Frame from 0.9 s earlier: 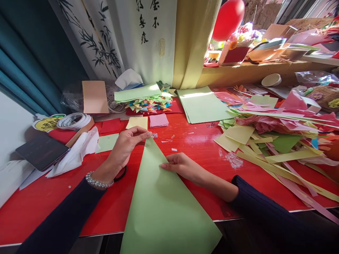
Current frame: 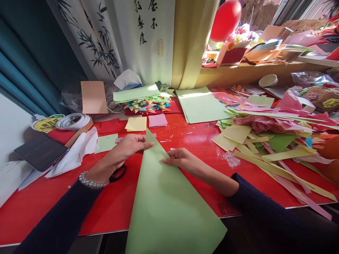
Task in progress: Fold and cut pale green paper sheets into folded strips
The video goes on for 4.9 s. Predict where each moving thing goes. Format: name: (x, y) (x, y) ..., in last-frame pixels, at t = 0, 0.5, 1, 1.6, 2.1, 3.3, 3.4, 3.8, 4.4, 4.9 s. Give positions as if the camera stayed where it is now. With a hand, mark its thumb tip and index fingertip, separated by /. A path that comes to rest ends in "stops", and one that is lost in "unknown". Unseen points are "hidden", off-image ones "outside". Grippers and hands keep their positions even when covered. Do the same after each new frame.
large pale green paper sheet: (168, 203) (132, 136) (193, 171) (195, 170) (192, 170) (189, 169) (189, 168) (183, 175) (182, 174) (182, 171)
right hand: (160, 160)/(166, 166) (210, 148)/(175, 136) (182, 206)/(171, 195) (181, 206)/(173, 195) (183, 207)/(173, 196) (175, 225)/(163, 200) (166, 227)/(154, 197) (170, 176)/(159, 163) (177, 142)/(166, 134) (176, 135)/(168, 125)

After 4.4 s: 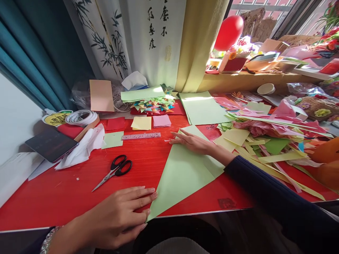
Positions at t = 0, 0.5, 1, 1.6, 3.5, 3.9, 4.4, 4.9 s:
large pale green paper sheet: (186, 169) (186, 168) (187, 166) (188, 162) (187, 165) (181, 150) (165, 133) (163, 115)
black-handled scissors: (115, 171) (115, 171) (115, 171) (115, 171) (228, 134) (229, 132) (232, 139) (199, 163)
left hand: (143, 221)/(152, 219) (145, 217)/(145, 219) (144, 227)/(144, 222) (124, 188)/(123, 172) (181, 147)/(174, 144) (175, 139)/(171, 135) (155, 138)/(154, 135) (148, 129)/(147, 128)
right hand: (181, 141)/(170, 133) (181, 134)/(173, 125) (181, 131)/(176, 121) (198, 115)/(196, 100) (210, 135)/(212, 132) (212, 137)/(216, 134) (213, 145)/(220, 148) (188, 170)/(198, 173)

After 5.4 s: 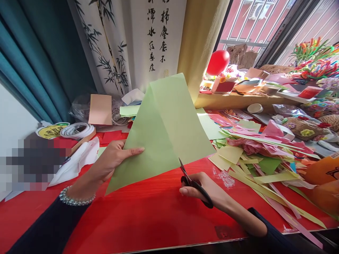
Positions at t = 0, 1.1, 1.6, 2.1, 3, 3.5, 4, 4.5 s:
large pale green paper sheet: (162, 132) (160, 132) (163, 140) (162, 142) (161, 151) (161, 159) (162, 164) (164, 166)
left hand: (146, 149)/(145, 149) (145, 150)/(144, 150) (146, 154)/(145, 154) (148, 155)/(145, 155) (153, 160)/(150, 158) (154, 164)/(151, 162) (158, 166)/(158, 160) (159, 167)/(158, 165)
right hand: (178, 191)/(196, 193) (177, 182)/(191, 198) (176, 181)/(189, 198) (177, 179)/(187, 198) (177, 178)/(188, 196) (178, 176)/(188, 195) (178, 174)/(190, 191) (179, 175)/(195, 188)

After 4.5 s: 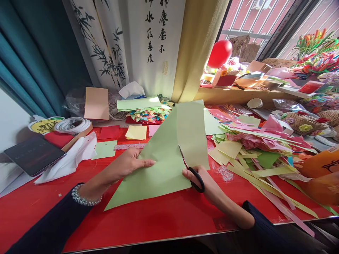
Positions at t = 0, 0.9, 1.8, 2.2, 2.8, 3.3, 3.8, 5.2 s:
large pale green paper sheet: (163, 161) (165, 166) (168, 177) (169, 178) (170, 188) (172, 192) (174, 198) (152, 183)
black-handled scissors: (191, 171) (191, 170) (194, 168) (194, 168) (196, 166) (198, 163) (200, 160) (223, 189)
left hand: (158, 162)/(157, 160) (161, 171)/(160, 167) (165, 178)/(167, 173) (166, 178)/(168, 173) (168, 183)/(171, 176) (169, 187)/(174, 180) (173, 189)/(177, 183) (156, 169)/(156, 161)
right hand: (178, 169)/(194, 182) (180, 168)/(196, 179) (184, 165)/(197, 179) (181, 167)/(197, 178) (183, 164)/(199, 176) (186, 162)/(203, 173) (188, 158)/(205, 170) (210, 194)/(210, 171)

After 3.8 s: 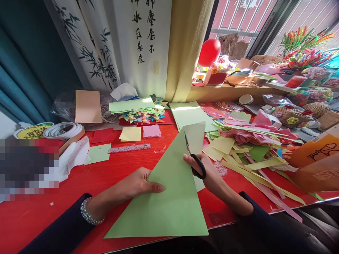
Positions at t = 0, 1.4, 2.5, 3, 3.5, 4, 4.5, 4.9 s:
large pale green paper sheet: (168, 198) (146, 184) (151, 198) (149, 205) (157, 204) (132, 244) (132, 244) (139, 236)
pale green paper strip: hidden (200, 172) (215, 186) (206, 162) (192, 165) (173, 170) (120, 160) (115, 162)
black-handled scissors: (193, 158) (217, 185) (275, 204) (274, 153) (269, 142) (260, 124) (185, 139) (184, 144)
left hand: (167, 189)/(172, 183) (151, 170)/(151, 162) (155, 179)/(158, 170) (159, 199)/(161, 163) (156, 225)/(171, 189) (143, 167)/(147, 163) (110, 152)/(109, 152) (132, 241)/(140, 207)
right hand: (181, 157)/(198, 168) (204, 190)/(204, 168) (236, 199)/(244, 199) (240, 148)/(246, 151) unknown

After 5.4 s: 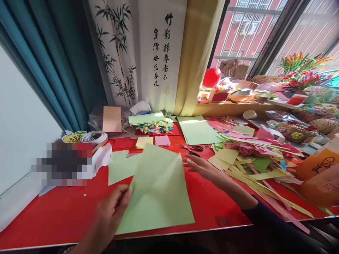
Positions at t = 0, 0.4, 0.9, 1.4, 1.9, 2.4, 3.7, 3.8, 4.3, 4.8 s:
large pale green paper sheet: (158, 190) (170, 177) (179, 187) (176, 181) (180, 186) (183, 188) (182, 197) (181, 198) (184, 198) (168, 196)
left hand: (135, 193)/(135, 197) (136, 175)/(138, 172) (154, 175)/(156, 174) (151, 180)/(159, 175) (150, 194)/(166, 190) (151, 200)/(166, 201) (176, 179)/(185, 180) (179, 180)/(188, 179) (159, 198)/(171, 186) (135, 214)/(146, 195)
right hand: (186, 159)/(181, 156) (188, 163)/(182, 161) (193, 163)/(186, 165) (199, 164)/(189, 155) (189, 177)/(179, 168) (190, 187)/(180, 173) (189, 190)/(181, 165) (188, 190)/(182, 164) (190, 189)/(183, 165) (197, 181)/(190, 169)

